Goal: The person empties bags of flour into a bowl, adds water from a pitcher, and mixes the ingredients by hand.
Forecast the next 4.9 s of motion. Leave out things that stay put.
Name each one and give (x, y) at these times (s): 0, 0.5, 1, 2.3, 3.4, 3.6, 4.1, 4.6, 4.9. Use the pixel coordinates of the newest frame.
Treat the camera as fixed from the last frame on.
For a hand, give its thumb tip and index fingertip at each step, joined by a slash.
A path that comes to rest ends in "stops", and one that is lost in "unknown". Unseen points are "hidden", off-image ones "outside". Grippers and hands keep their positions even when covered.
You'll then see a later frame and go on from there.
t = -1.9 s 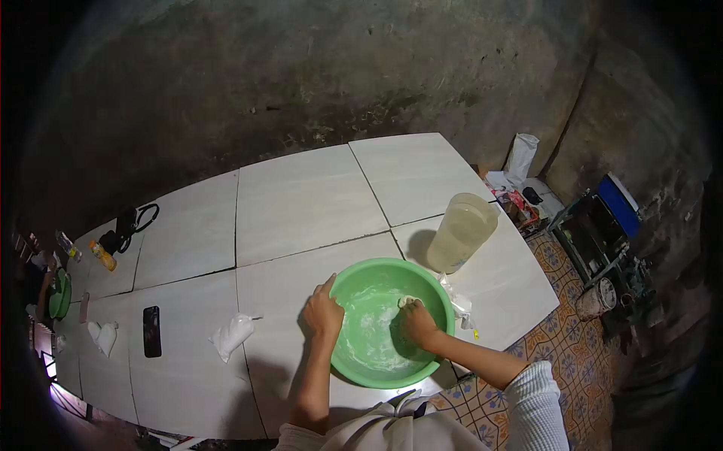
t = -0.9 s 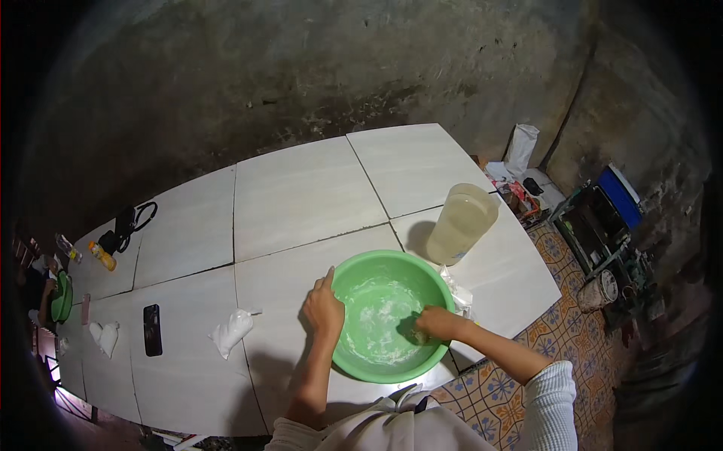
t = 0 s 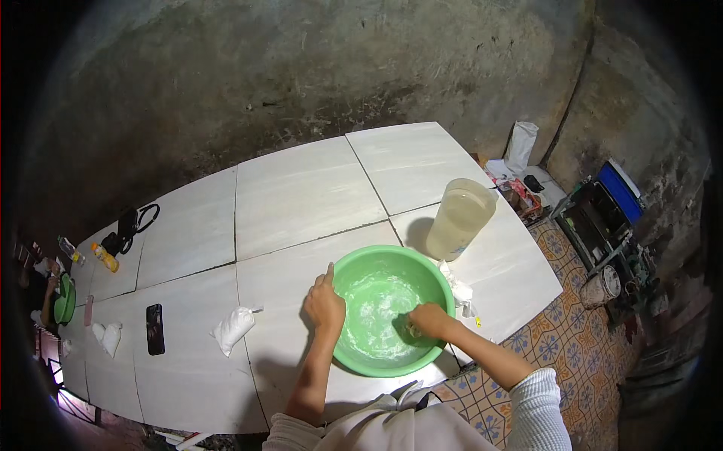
small lump of dough: (412, 328) (390, 341) (404, 345) (392, 348) (379, 351) (373, 351) (361, 339) (359, 345) (364, 345)
right hand: (417, 324)/(409, 319) (394, 345)/(393, 342) (413, 338)/(402, 336) (399, 344)/(387, 341) (387, 343)/(376, 335) (381, 351)/(376, 345) (374, 334)/(364, 330) (363, 347)/(356, 335) (372, 339)/(369, 335)

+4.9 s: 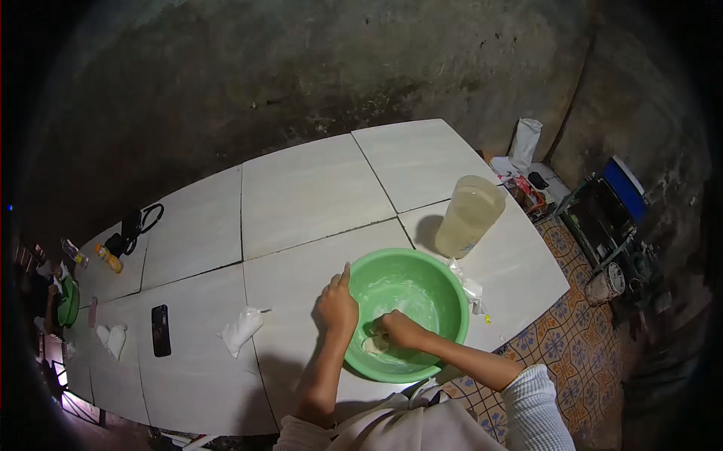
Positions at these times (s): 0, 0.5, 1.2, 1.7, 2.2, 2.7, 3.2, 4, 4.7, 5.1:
small lump of dough: (374, 344) (369, 344) (400, 353) (399, 353) (412, 318) (416, 343) (418, 336) (415, 335) (406, 325) (408, 333)
right hand: (382, 338)/(379, 334) (372, 344)/(372, 340) (399, 333)/(389, 328) (400, 349)/(398, 345) (418, 320)/(414, 314) (415, 348)/(423, 330) (420, 332)/(410, 327) (426, 332)/(425, 325) (411, 327)/(409, 322) (416, 330)/(417, 321)

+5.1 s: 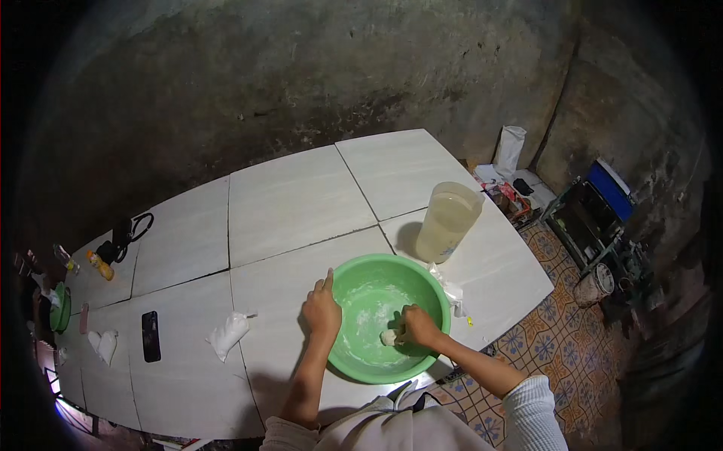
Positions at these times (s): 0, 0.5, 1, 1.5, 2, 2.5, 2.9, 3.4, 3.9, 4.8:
small lump of dough: (390, 337) (383, 340) (377, 338) (371, 331) (378, 332) stops
clear plastic bag of flour: (452, 291) (452, 291) (452, 291) (452, 291) (452, 291) (438, 285) (457, 278) (403, 286) (401, 284) (390, 284)
left hand: (326, 297)/(329, 269) (326, 298)/(329, 271) (324, 298)/(327, 270) (324, 294)/(328, 270) (327, 292)/(328, 269) (330, 288)/(324, 268) (331, 287)/(324, 270) (383, 295)/(386, 267) (373, 289)/(381, 271) (361, 281)/(365, 269)
right hand: (398, 334)/(399, 326) (380, 334)/(381, 328) (387, 328)/(387, 320) (371, 327)/(372, 322) (395, 309)/(392, 305) (434, 301)/(443, 276) (458, 292)/(469, 270) (416, 304)/(411, 271) (409, 302)/(402, 264) (403, 295)/(398, 266)

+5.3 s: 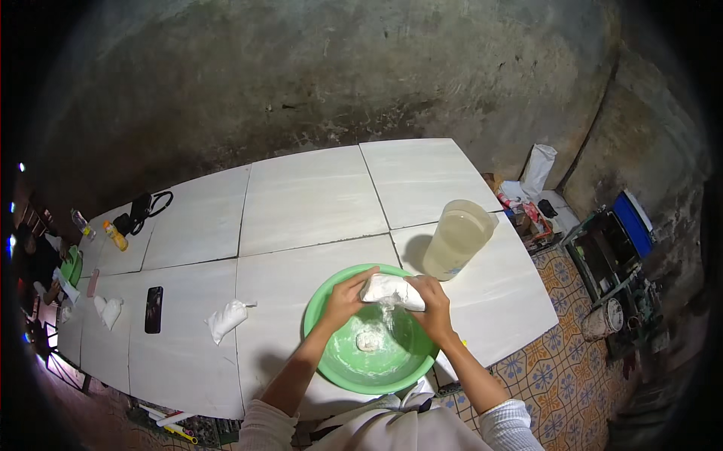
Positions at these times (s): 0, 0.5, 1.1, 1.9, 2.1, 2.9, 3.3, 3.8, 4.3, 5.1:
clear plastic bag of flour: (392, 292) (395, 295) (396, 299) (400, 296) (399, 298) (468, 300) (455, 313) stops
left hand: (374, 297)/(376, 270) (366, 289)/(373, 282) (366, 293)/(372, 288) (371, 288)/(375, 276) (372, 293)/(374, 280) (340, 282)/(340, 267) (334, 287)/(335, 267) stops
right hand: (407, 304)/(408, 276) (403, 309)/(406, 280) (405, 312)/(406, 284) (404, 310)/(410, 283) (403, 310)/(406, 295) (464, 311)/(469, 298) (450, 322)/(458, 310) (390, 337)/(379, 314) (385, 326)/(375, 318) (377, 337)/(375, 332)

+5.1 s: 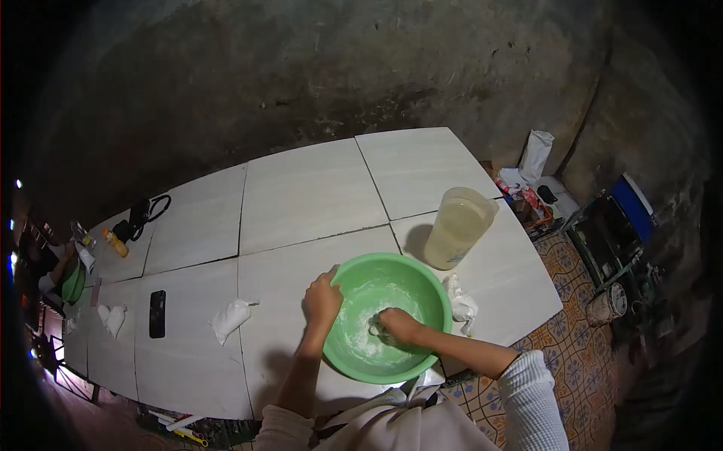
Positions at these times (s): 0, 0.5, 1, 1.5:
right hand: (382, 329)/(380, 324) (395, 324)/(381, 309) (393, 345)/(383, 328) (383, 332)/(373, 311)

